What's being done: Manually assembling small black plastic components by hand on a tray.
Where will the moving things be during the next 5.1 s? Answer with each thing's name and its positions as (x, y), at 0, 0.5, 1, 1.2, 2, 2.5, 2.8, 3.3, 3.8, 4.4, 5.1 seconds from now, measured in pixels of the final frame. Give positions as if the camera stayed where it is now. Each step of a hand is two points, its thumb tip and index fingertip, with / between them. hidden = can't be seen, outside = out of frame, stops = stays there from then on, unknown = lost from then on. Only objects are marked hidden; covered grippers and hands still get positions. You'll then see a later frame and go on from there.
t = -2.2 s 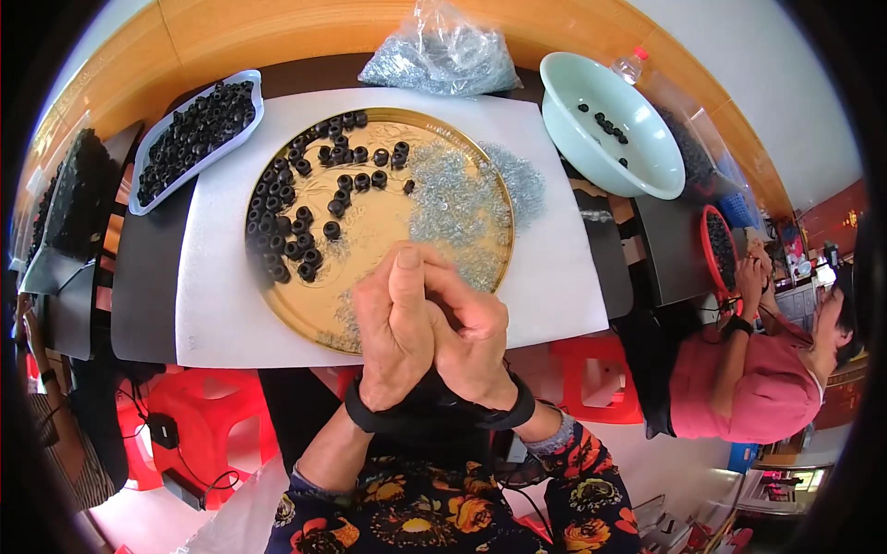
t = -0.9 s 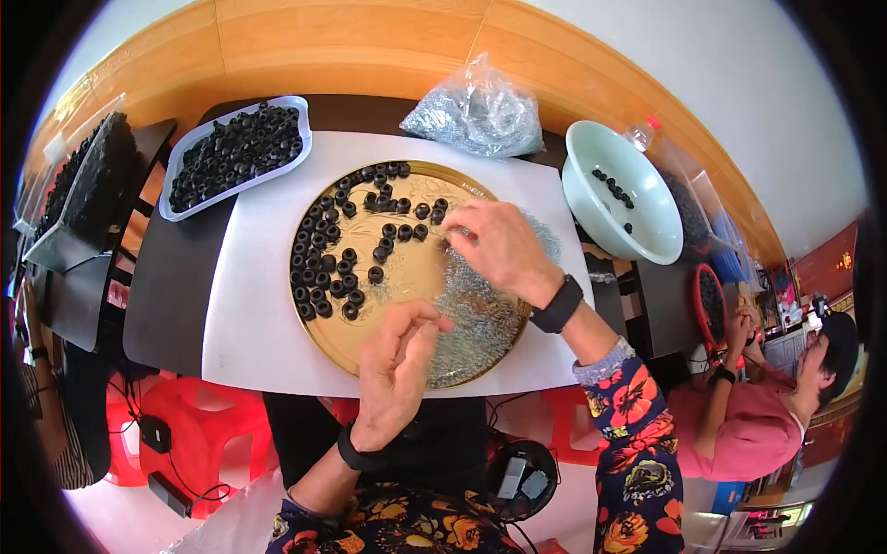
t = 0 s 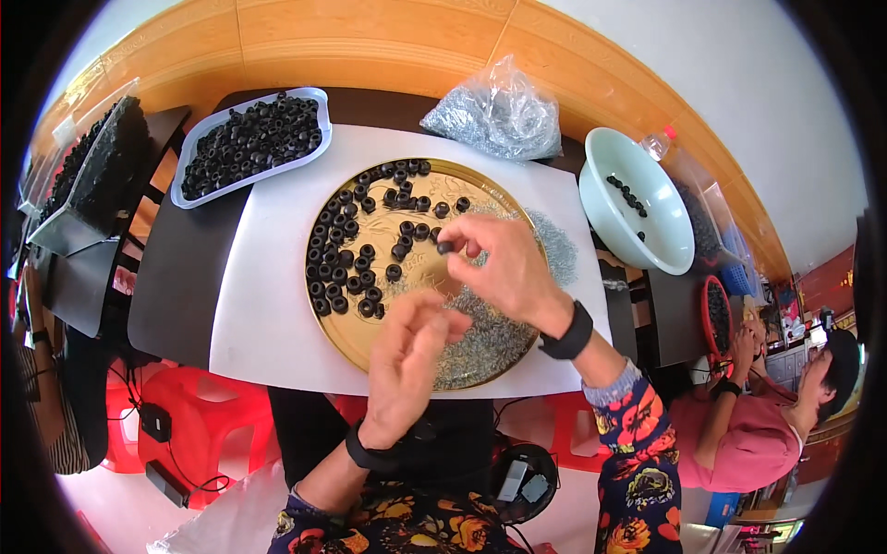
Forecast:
small black plastic ring piece: (445, 247) (424, 298) (461, 357) (462, 355) (431, 315) (425, 304) (411, 291) (416, 295) (420, 303) stops
small black plastic cap: hidden hidden hidden hidden hidden (391, 246) (415, 270) (417, 293) (421, 301) stops
left hand: (439, 319)/(445, 302) (406, 298)/(411, 293) (459, 367)/(465, 351) (453, 361)/(466, 346) (428, 326)/(432, 305) (417, 312)/(427, 295) (403, 301)/(403, 276) (404, 296)/(412, 282) (410, 303)/(419, 289) (410, 306)/(423, 292) (421, 316)/(427, 296)
right hand: (452, 258)/(449, 243) (437, 297)/(423, 281) (388, 249)/(383, 248) (416, 231)/(411, 227) (397, 260)/(387, 251) (403, 258)/(395, 246) (432, 278)/(419, 258) (435, 287)/(426, 284) (438, 301)/(438, 291) (438, 309)/(433, 298) (441, 307)/(435, 299)

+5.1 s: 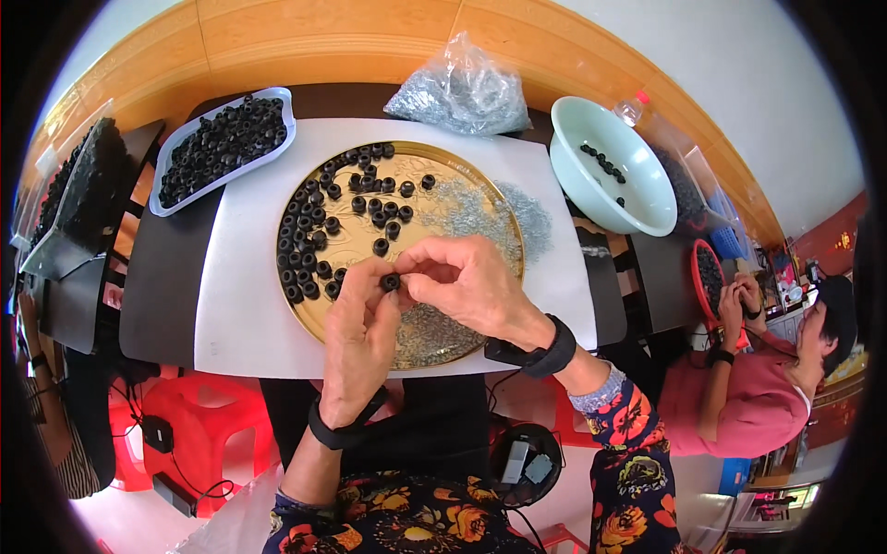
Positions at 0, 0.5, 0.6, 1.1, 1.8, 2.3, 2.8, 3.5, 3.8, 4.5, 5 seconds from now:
small black plastic ring piece: (389, 283) (390, 282) (391, 279) (393, 287) hidden hidden hidden hidden (405, 304) (415, 307) (419, 293)
small black plastic cap: (389, 283) (390, 282) (391, 279) (393, 287) hidden hidden hidden hidden (405, 304) (415, 307) (419, 293)
left hand: (393, 295)/(396, 275) (392, 290)/(396, 270) (388, 287)/(394, 269) (385, 290)/(393, 272) (372, 282)/(371, 258) (372, 286)/(365, 259) (330, 275)/(312, 249) (374, 293)/(378, 270) (399, 316)/(398, 293) (405, 320)/(412, 295) (412, 313)/(414, 281)
right hand: (409, 283)/(404, 276) (411, 288)/(404, 278) (411, 287)/(404, 275) (405, 295)/(403, 283) (412, 294)/(411, 279) (419, 307)/(418, 296) (357, 297)/(356, 285) (426, 302)/(426, 290) (427, 307)/(420, 301) (430, 315)/(433, 304) (434, 298)/(429, 288)

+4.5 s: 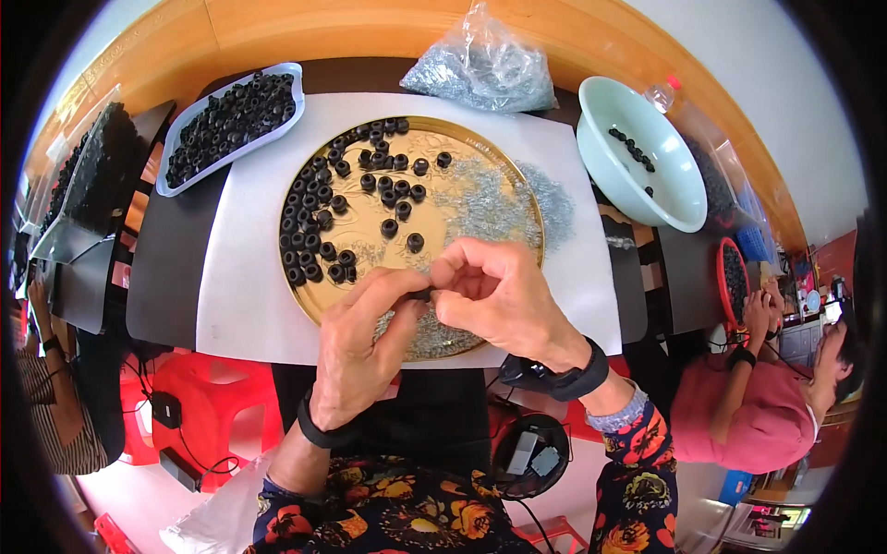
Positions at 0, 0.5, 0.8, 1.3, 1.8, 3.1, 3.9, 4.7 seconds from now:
light blue plastic basket of black parts: (231, 126) (231, 126) (231, 126) (231, 126) (231, 126) (238, 125) (248, 137) (264, 155)
small black plastic ring piece: (421, 294) (426, 278) (430, 275) (508, 192) (616, 129) hidden hidden hidden
small black plastic cap: (421, 294) (426, 278) (430, 275) (508, 192) (616, 129) hidden hidden hidden
left hand: (411, 307)/(419, 280) (418, 299)/(422, 264) (413, 296)/(420, 262) (419, 300)/(420, 274) (409, 300)/(423, 291) (288, 297)/(300, 286) (256, 297)/(274, 293) (195, 302)/(197, 290)
right hand: (437, 303)/(441, 291) (441, 284)/(438, 273) (446, 278)/(442, 273) (519, 204)/(518, 196) (619, 143)/(625, 135) (311, 96)/(328, 92) (327, 112)/(331, 118) (363, 100)/(340, 102)

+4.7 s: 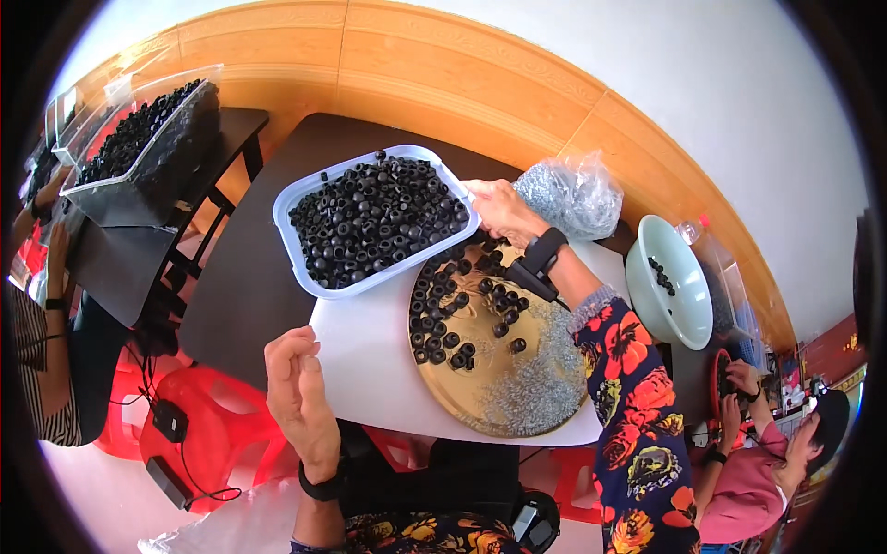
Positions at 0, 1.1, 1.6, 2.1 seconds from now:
left hand: (315, 357)/(319, 345) (351, 341)/(348, 322) (356, 339)/(350, 315) (411, 366)/(406, 344)
right hand: (480, 202)/(456, 194) (464, 194)/(467, 181) (519, 207)/(516, 211) (579, 275)/(574, 272)

